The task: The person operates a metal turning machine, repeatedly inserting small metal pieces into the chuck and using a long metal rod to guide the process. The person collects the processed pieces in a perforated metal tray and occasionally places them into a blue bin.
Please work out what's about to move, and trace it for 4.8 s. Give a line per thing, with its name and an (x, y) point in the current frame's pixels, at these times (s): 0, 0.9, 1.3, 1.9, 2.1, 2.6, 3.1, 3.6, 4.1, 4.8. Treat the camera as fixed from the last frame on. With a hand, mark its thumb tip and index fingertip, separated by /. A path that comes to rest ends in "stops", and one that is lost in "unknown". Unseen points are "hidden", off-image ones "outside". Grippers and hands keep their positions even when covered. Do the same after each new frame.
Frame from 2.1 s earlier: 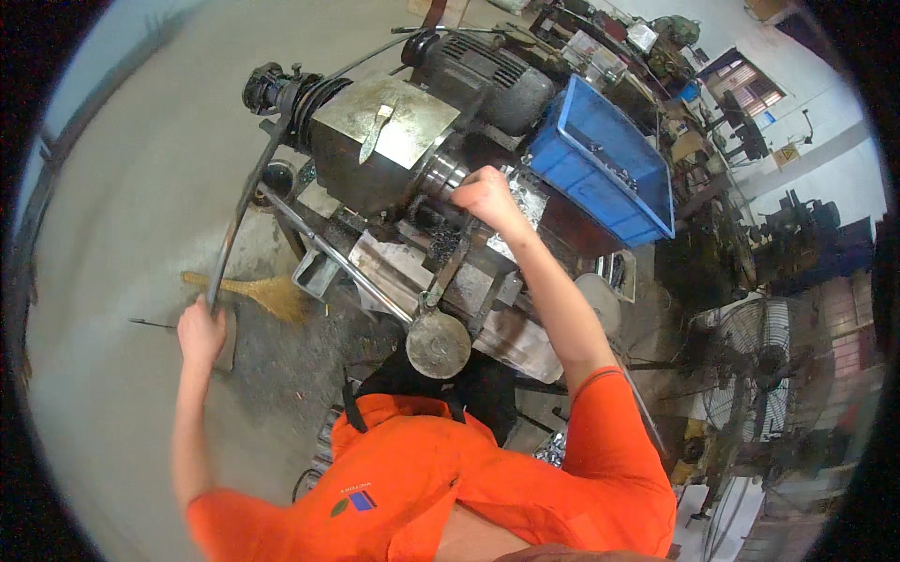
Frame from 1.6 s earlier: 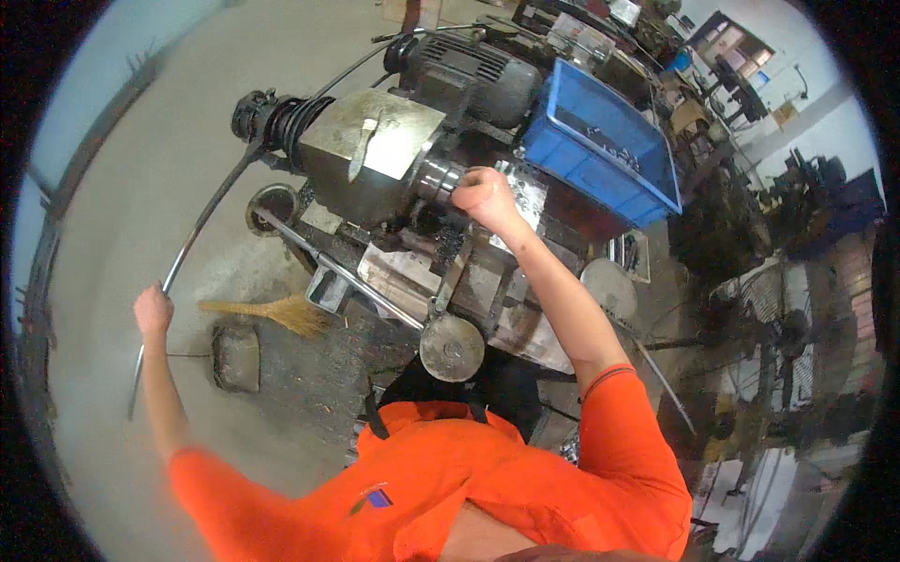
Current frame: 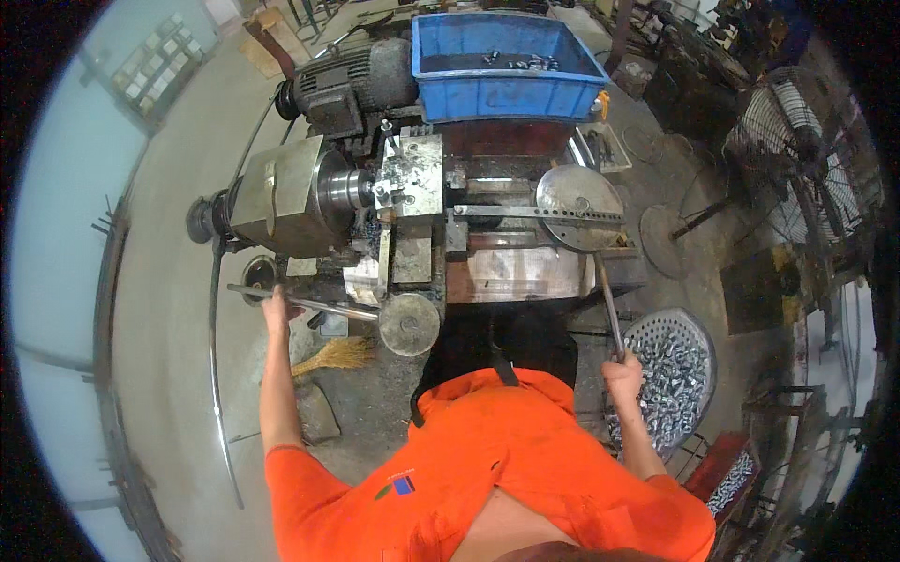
long curved metal clamping lever: (214, 323) (214, 323) (214, 323) (214, 323) (216, 317) (237, 321) (231, 295) (222, 289) (232, 305) (233, 302)
steel feed lever with large round disc: (609, 302) (675, 256) (682, 261) stops
left hand: (280, 281)/(288, 292) (282, 300)/(286, 306) (337, 310)/(327, 320) (307, 322)/(301, 317) (225, 327)/(220, 323) (245, 368)/(249, 385) (250, 334)/(248, 335) (236, 333)/(237, 337) (248, 338)/(247, 342) (248, 336)/(248, 342)
right hand: (612, 364)/(618, 361) (638, 284)/(660, 255) (600, 323)/(606, 307) (493, 209)/(487, 186) (384, 199)/(379, 183) (359, 206)/(359, 196) (435, 93)/(431, 68) (645, 333)/(653, 324) (663, 324)/(670, 325) (659, 309)/(662, 310)

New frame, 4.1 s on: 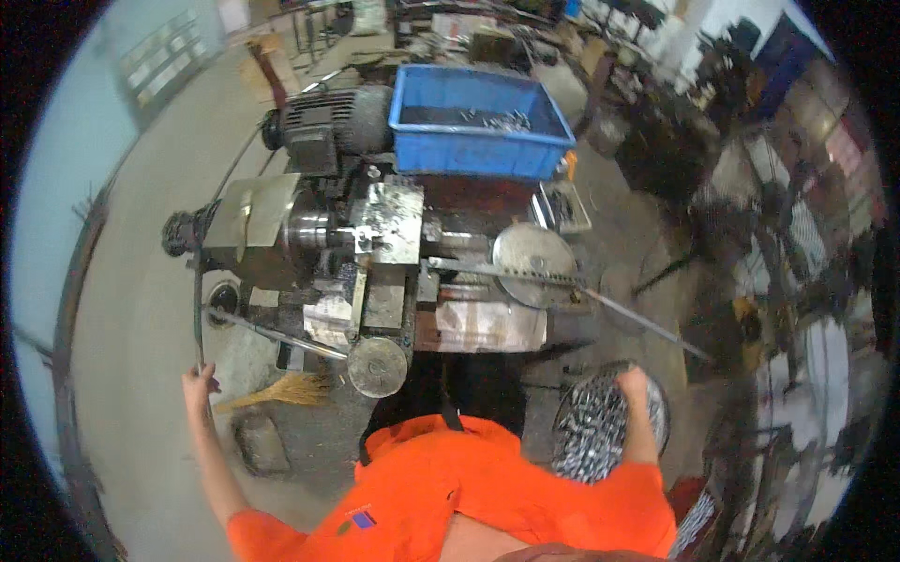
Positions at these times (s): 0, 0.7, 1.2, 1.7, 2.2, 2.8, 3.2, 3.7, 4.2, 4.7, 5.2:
long curved metal clamping lever: (198, 326) (200, 323) (207, 319) (205, 322) (206, 340) (199, 342) (170, 340) (181, 338) stops
steel feed lever with large round disc: (636, 318) (636, 318) (636, 318) (636, 318) (636, 318) (636, 318) (636, 318) (636, 318) (634, 321) (572, 357) (576, 354)
small shiny metal piece: hidden hidden hidden (555, 285) (352, 221) (354, 221) (351, 218) (348, 229) stops
left hand: (212, 362)/(209, 367) (212, 360)/(211, 367) (221, 355)/(220, 360) (217, 362)/(212, 367) (232, 426)/(218, 424) (199, 418)/(194, 418) (163, 397)/(158, 391) (285, 365)/(278, 358) (241, 324)/(243, 331) (245, 307)/(251, 321) (241, 309)/(248, 326)
right hand: (618, 376)/(625, 377) (614, 362)/(618, 364) (611, 376)/(619, 379) (557, 296)/(553, 292) (355, 241)/(358, 232) (342, 231)/(355, 228) (348, 228)/(351, 223) (573, 309)/(572, 300) (644, 337)/(649, 332) (572, 409)/(580, 406) (580, 406)/(592, 395)

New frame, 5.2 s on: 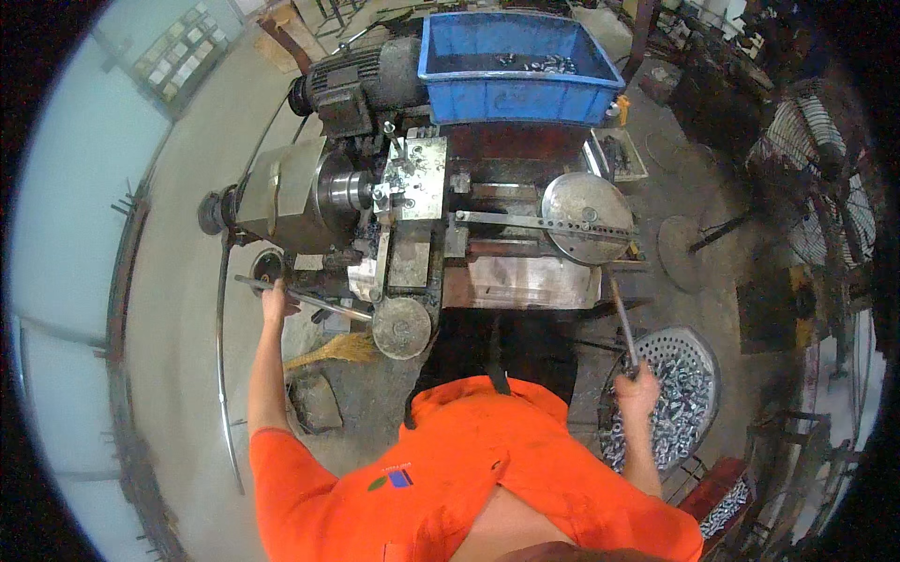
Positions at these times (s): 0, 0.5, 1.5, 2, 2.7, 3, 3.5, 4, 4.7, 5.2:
long curved metal clamping lever: (221, 312) (221, 312) (221, 312) (229, 321) (233, 312) (243, 310) (246, 294) (232, 301) (241, 294) (246, 302)
steel feed lever with large round disc: (623, 318) (692, 281) stops
small shiny metal piece: hidden hidden hidden hidden hidden hidden hidden (687, 358) (662, 379) (636, 244)
left hand: (279, 278)/(288, 293) (270, 285)/(285, 289) (326, 322)/(317, 321) (228, 358)/(228, 369) (246, 366)/(240, 376) (267, 372)/(256, 377) (259, 333)/(257, 332) (246, 332)/(247, 334) (250, 332)/(251, 336) (257, 330)/(259, 333)
right hand: (626, 375)/(640, 363) (669, 290)/(696, 267) (539, 253)/(538, 229) (370, 208)/(376, 195) (378, 207)/(382, 197) (385, 195)/(392, 184) (487, 135)/(477, 101) (682, 362)/(684, 355) (662, 374)/(667, 376) (648, 260)/(636, 253)

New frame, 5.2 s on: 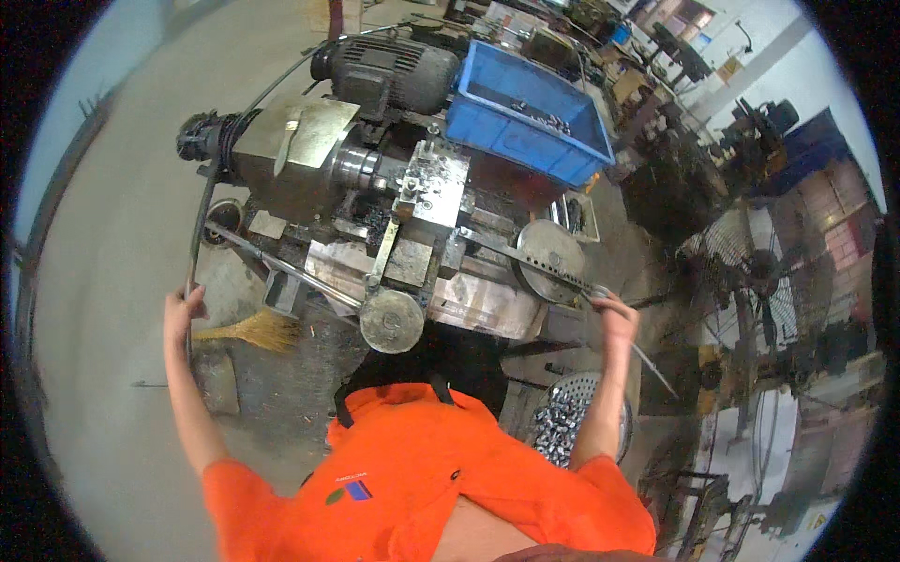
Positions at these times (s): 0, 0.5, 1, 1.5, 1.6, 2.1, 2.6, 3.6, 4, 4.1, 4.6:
long curved metal clamping lever: (194, 250) (195, 263) (193, 272) (160, 262) (153, 257) stops
steel feed lever with large round disc: (630, 344) (630, 344) (630, 344) (630, 344) (630, 344) (630, 344) (623, 333) (559, 356) (579, 357) (596, 348) (629, 336)
small shiny metal piece: (592, 294) (387, 173) (379, 170) (393, 169) (392, 168) (381, 177) stops
left hand: (201, 286)/(199, 291) (201, 351)/(185, 348) (198, 357)/(185, 356) (133, 339)/(127, 333) (122, 324)/(117, 314) (175, 289)/(168, 285) (257, 290)/(254, 284) (248, 232)/(252, 252) (244, 238)/(245, 255) (245, 240)/(247, 253) (245, 277)/(238, 276)
right hand: (602, 308)/(593, 301) (396, 195)/(389, 185) (382, 181)/(386, 179) (388, 164)/(391, 167) (390, 164)/(392, 165) (460, 211)/(457, 195) (613, 327)/(620, 316) (544, 408)/(551, 405) (578, 396)/(594, 382) (600, 376)/(613, 365) (565, 364)/(585, 345)

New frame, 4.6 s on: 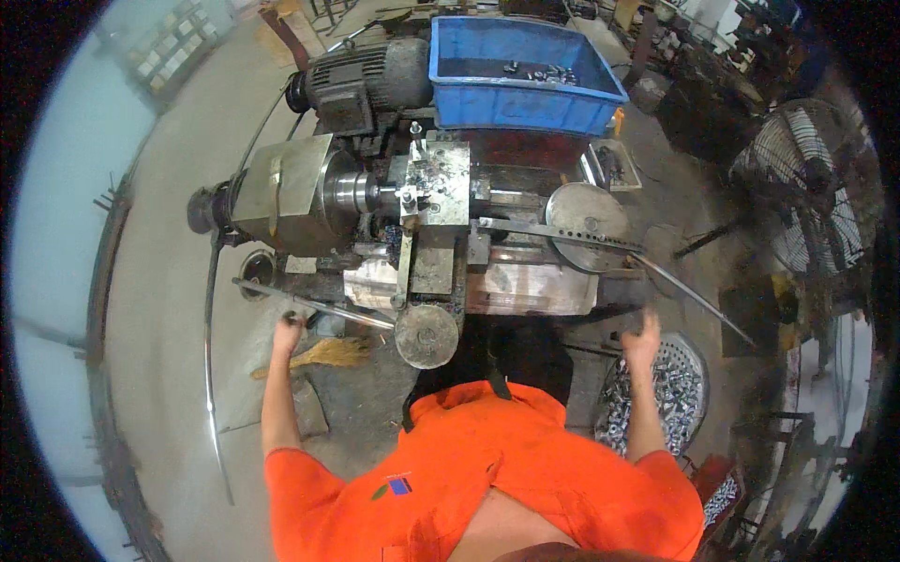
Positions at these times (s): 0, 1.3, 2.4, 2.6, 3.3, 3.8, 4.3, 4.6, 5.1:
long curved metal clamping lever: (208, 316) (213, 314) (243, 303) (238, 296) (222, 302) (229, 301) (245, 296) (239, 309) (242, 317)
small shiny metal piece: (385, 191) (371, 191) (422, 157) (493, 44) hidden hidden hidden hidden hidden
small shiny metal piece: hidden hidden hidden hidden (675, 361) (676, 343) (677, 321) (677, 306) (407, 186)
left hand: (298, 313)/(293, 313) (222, 367)/(210, 369) (265, 377)/(251, 377) (255, 341)/(250, 338) (243, 334)/(243, 341) (242, 337)/(239, 344) (252, 336)/(253, 339) (252, 341)/(254, 347) (265, 381)/(249, 375)
right hand: (632, 331)/(650, 307) (380, 208)/(384, 195) (422, 181)/(429, 171) (487, 104)/(483, 66) (671, 371)/(678, 369) (668, 345)/(670, 349) (660, 352)/(669, 348) (676, 312)/(669, 312) (415, 202)/(403, 192)

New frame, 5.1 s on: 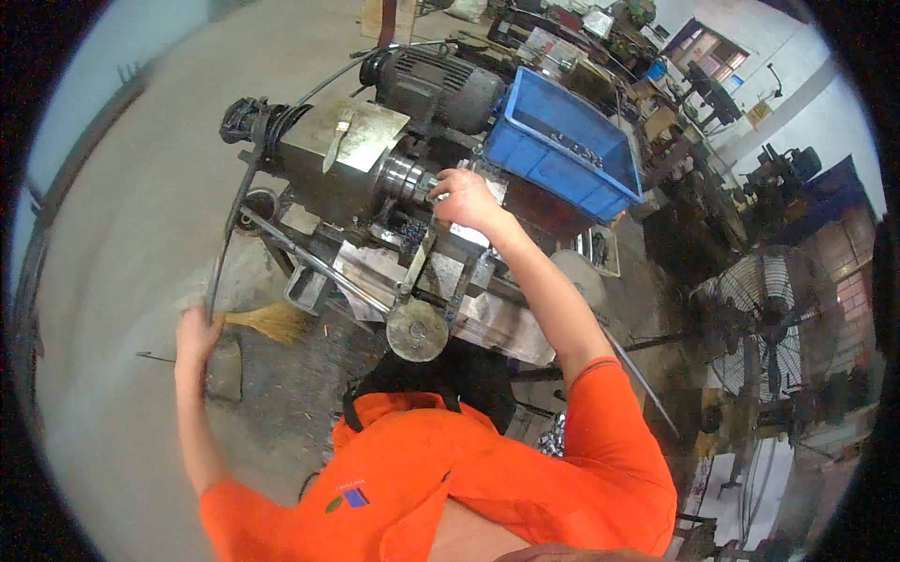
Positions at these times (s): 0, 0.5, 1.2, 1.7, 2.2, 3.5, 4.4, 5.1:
long curved metal clamping lever: (226, 242) (224, 245) (174, 229) (198, 229) stops
steel feed lever with large round disc: (637, 375) (637, 375) (637, 375) (637, 375) (629, 368) (612, 377) (636, 367) (636, 367)
steel tool block carriage: (480, 194) (480, 194) (480, 194) (480, 194) (463, 207) (483, 202) stops
small shiny metal piece: (437, 194) (422, 180) (432, 183) (424, 190) stops
left hand: (220, 318)/(204, 305) (217, 328)/(201, 319) (146, 278)/(142, 275) (292, 298)/(287, 286) (270, 245)/(267, 247) (280, 231)/(282, 246) (313, 290)/(298, 291) (185, 238)/(179, 234)
right hand: (448, 209)/(439, 196) (420, 195)/(423, 190) (428, 187)/(431, 184) (596, 327)/(597, 318) (626, 390)/(639, 382) (613, 404)/(627, 394) (558, 383)/(564, 369) (438, 205)/(439, 192)

